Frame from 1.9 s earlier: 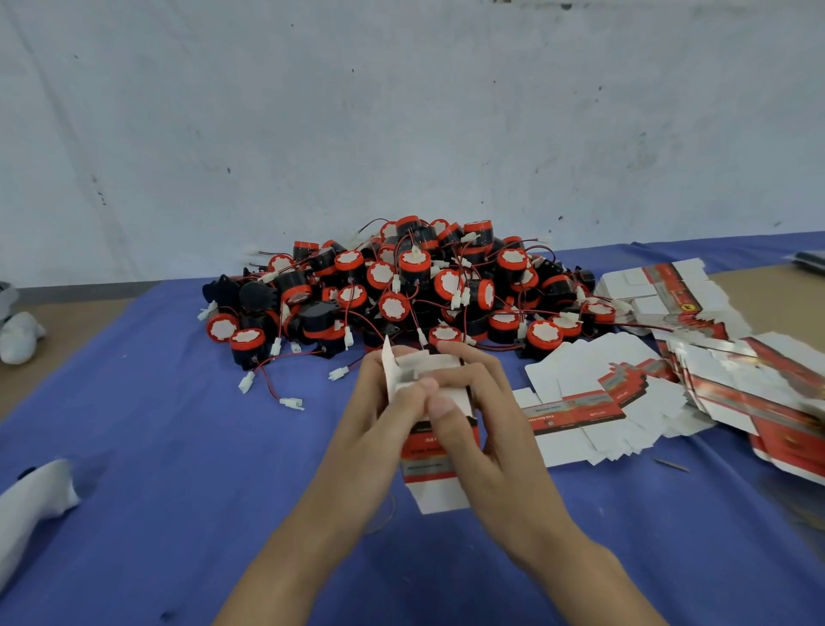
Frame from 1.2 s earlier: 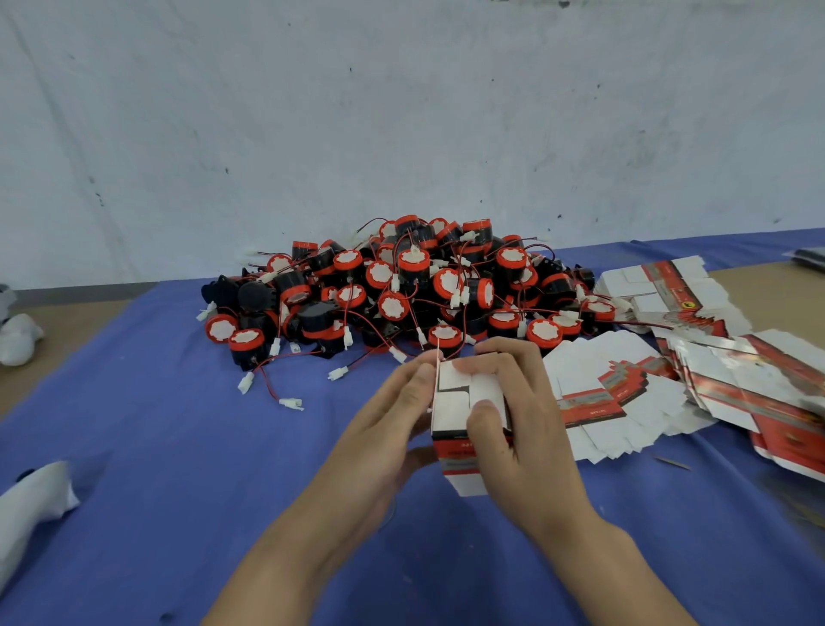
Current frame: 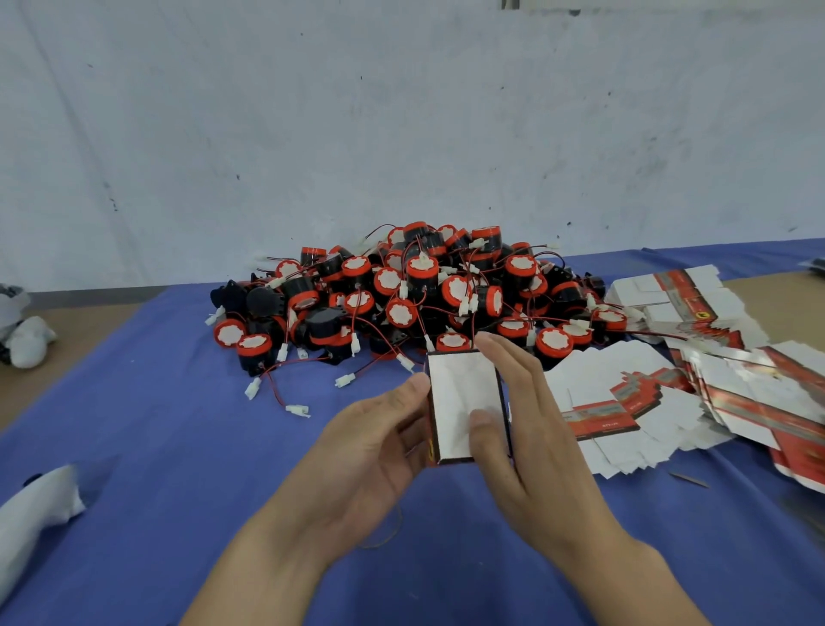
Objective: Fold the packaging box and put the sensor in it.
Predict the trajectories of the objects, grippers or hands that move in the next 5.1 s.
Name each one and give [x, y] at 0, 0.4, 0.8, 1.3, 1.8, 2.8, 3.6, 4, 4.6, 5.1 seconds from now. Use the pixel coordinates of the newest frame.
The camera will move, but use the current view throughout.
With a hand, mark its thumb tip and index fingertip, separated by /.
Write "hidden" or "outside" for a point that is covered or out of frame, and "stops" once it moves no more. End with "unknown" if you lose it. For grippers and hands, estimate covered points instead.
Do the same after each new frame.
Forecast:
red and white packaging box: [465, 407] [409, 419] [452, 430] [445, 423] stops
red and black wired sensor: [452, 343] [452, 343] [452, 343] [452, 343] [452, 343] [436, 328] [530, 328] [527, 350] [527, 390] [482, 397]
left hand: [428, 380]/[468, 381] [420, 461]/[446, 447] [463, 420]/[462, 437] [442, 341]/[428, 361] [450, 365]/[434, 377] [404, 297]/[415, 289] [554, 373]/[563, 342] [516, 384]/[520, 384] [483, 401]/[506, 357] [430, 377]/[443, 379]
right hand: [479, 407]/[476, 332] [475, 398]/[455, 370] [472, 395]/[451, 392] [510, 366]/[499, 348] [518, 375]/[506, 355] [537, 361]/[524, 338] [553, 323]/[518, 317] [578, 321]/[484, 335] [544, 334]/[491, 356] [463, 379]/[426, 412]

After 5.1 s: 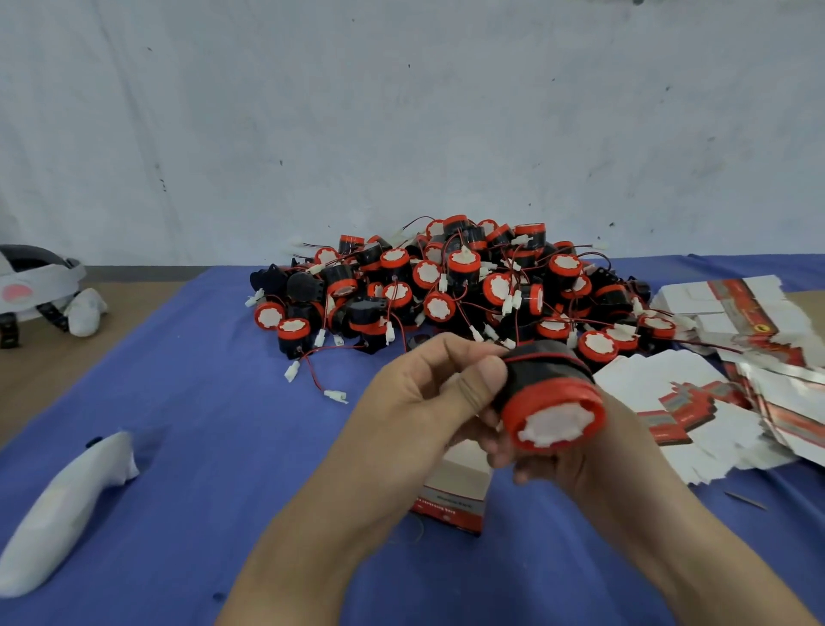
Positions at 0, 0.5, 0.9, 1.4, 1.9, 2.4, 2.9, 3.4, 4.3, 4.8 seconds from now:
red and white packaging box: [455, 493] [448, 489] [462, 465] [469, 467] [464, 462] [462, 463] [457, 465] [460, 476] [449, 489] [454, 501]
red and black wired sensor: [547, 398] [437, 426] [454, 461] [454, 463] [448, 461] [448, 460] [446, 463] [447, 465] hidden hidden
left hand: [505, 373]/[514, 376] [408, 389]/[414, 413] [416, 406]/[408, 418] [406, 459]/[430, 437] [417, 430]/[436, 415] [413, 455]/[447, 422] [427, 450]/[411, 448] [381, 412]/[399, 398] [382, 451]/[428, 451] [439, 485]/[454, 451]
right hand: [519, 377]/[478, 408] [449, 487]/[471, 384] [432, 500]/[470, 417] [448, 452]/[446, 423] [452, 453]/[463, 456] [481, 446]/[469, 446] [484, 452]/[457, 429] [465, 420]/[442, 398] [488, 460]/[453, 443] [475, 478]/[440, 454]

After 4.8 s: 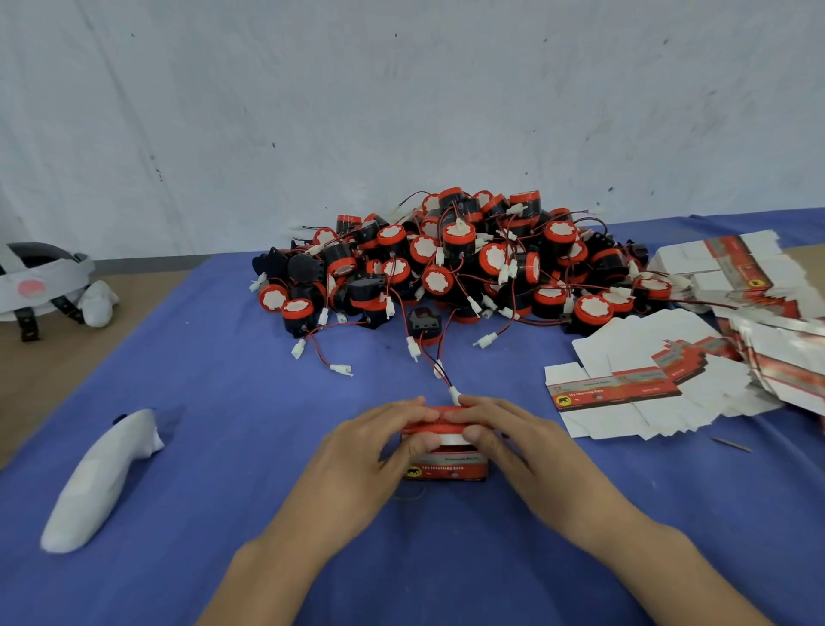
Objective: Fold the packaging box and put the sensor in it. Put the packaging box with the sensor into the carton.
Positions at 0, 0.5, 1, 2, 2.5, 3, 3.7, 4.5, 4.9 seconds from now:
red and white packaging box: [446, 445] [442, 446] [444, 444] [568, 440] hidden hidden [611, 391] [535, 427] [528, 432]
left hand: [437, 438]/[450, 409] [430, 456]/[432, 442] [428, 433]/[436, 417] [531, 395]/[567, 399] unknown
right hand: [470, 432]/[439, 413] [466, 460]/[434, 417] [473, 441]/[441, 414] [633, 390]/[572, 401] unknown

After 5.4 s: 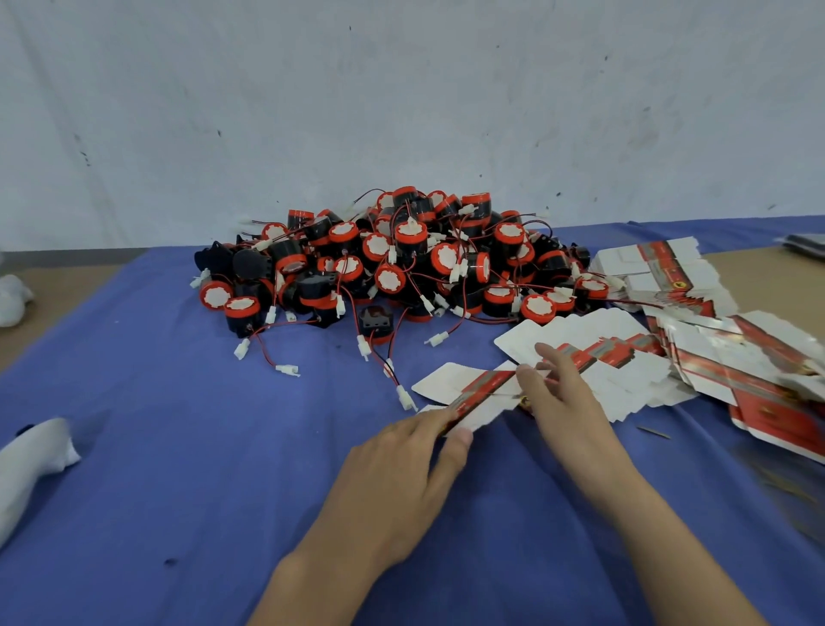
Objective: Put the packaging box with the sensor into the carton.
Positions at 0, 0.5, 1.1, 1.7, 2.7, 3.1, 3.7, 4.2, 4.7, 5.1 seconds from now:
red and white packaging box: [477, 395] [481, 368] [452, 376] [432, 376] [467, 387] [437, 387] [432, 402] [430, 409] [424, 427] [456, 413]
left hand: [464, 433]/[468, 407] [470, 429]/[469, 374] [494, 434]/[448, 349] [466, 432]/[398, 325] [489, 426]/[436, 334] [455, 384]/[420, 329] [463, 398]/[413, 333] [439, 387]/[422, 339] [410, 413]/[417, 392] [384, 349]/[431, 332]
right hand: [520, 364]/[529, 336] [506, 382]/[522, 355] [485, 379]/[483, 355] [488, 369]/[458, 347] [509, 372]/[485, 304] [490, 371]/[457, 308] [459, 361]/[432, 362] [454, 371]/[432, 364] [432, 415]/[409, 363] [476, 394]/[449, 357]

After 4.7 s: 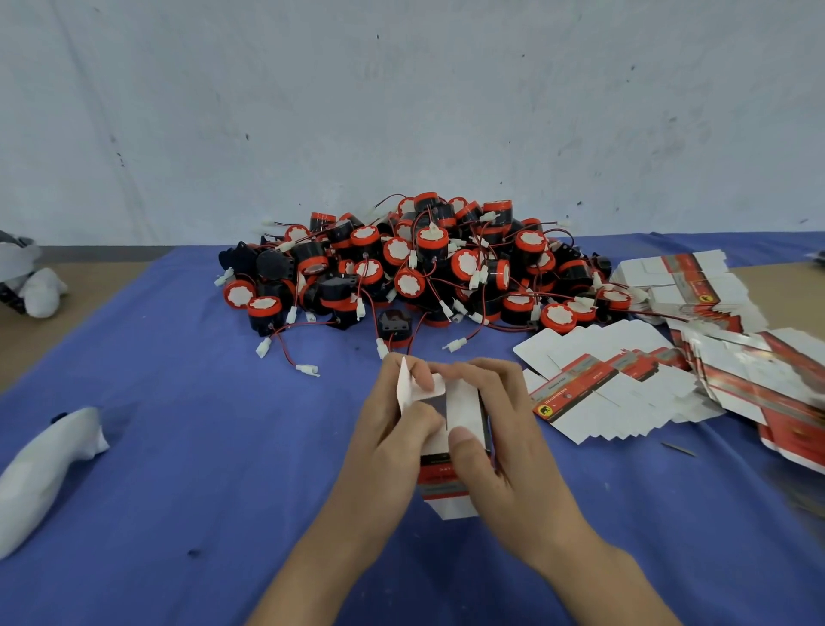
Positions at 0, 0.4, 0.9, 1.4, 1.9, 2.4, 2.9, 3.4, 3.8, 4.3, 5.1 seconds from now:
red and white packaging box: [447, 432] [477, 420] [476, 425] [456, 427] [451, 420] [447, 421] [434, 407] [441, 411] [471, 398] [506, 409] [494, 367]
red and black wired sensor: [394, 325] [394, 325] [394, 325] [394, 325] [394, 325] [394, 325] [394, 325] [394, 325] [394, 325] [404, 325] [537, 317]
left hand: [434, 418]/[441, 397] [413, 352]/[456, 338] [461, 387]/[473, 375] [460, 404]/[458, 375] [451, 396]/[460, 361] [456, 392]/[462, 358] [439, 386]/[445, 377] [444, 465]/[489, 438] [482, 447]/[508, 413] [397, 345]/[395, 379] [567, 407]/[585, 389]
right hand: [456, 421]/[433, 368] [500, 401]/[473, 364] [488, 401]/[470, 370] [446, 434]/[455, 362] [452, 423]/[467, 348] [450, 426]/[464, 348] [473, 410]/[465, 341] [482, 385]/[462, 363] [497, 371]/[485, 375] [503, 380]/[516, 327] [553, 317]/[554, 286]

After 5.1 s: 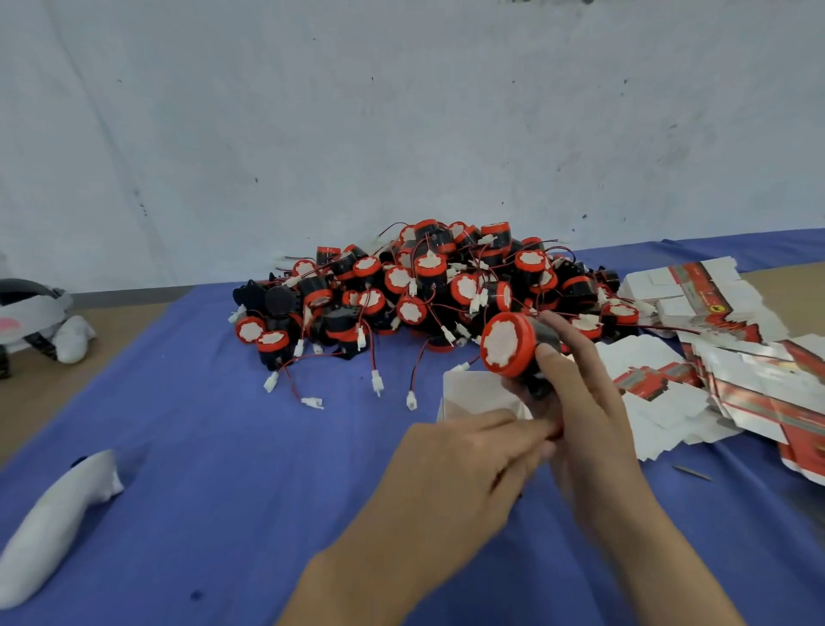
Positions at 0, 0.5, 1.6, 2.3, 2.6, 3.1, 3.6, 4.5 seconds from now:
red and white packaging box: [477, 400] [477, 400] [466, 460] [448, 443] stops
red and black wired sensor: [518, 347] [524, 381] [470, 419] [450, 443] [446, 444] [447, 445] [441, 445] [447, 454]
left hand: [548, 439]/[570, 419] [494, 407]/[482, 392] [455, 435]/[466, 399] [417, 436]/[435, 420] [442, 394]/[441, 380] [418, 409]/[414, 406] [404, 425]/[412, 435] [427, 426]/[438, 406]
right hand: [537, 345]/[537, 314] [545, 355]/[505, 370] [502, 396]/[480, 398] [449, 440]/[454, 406] [447, 437]/[458, 399] [449, 440]/[457, 401] [449, 441]/[448, 405] [465, 430]/[458, 408]

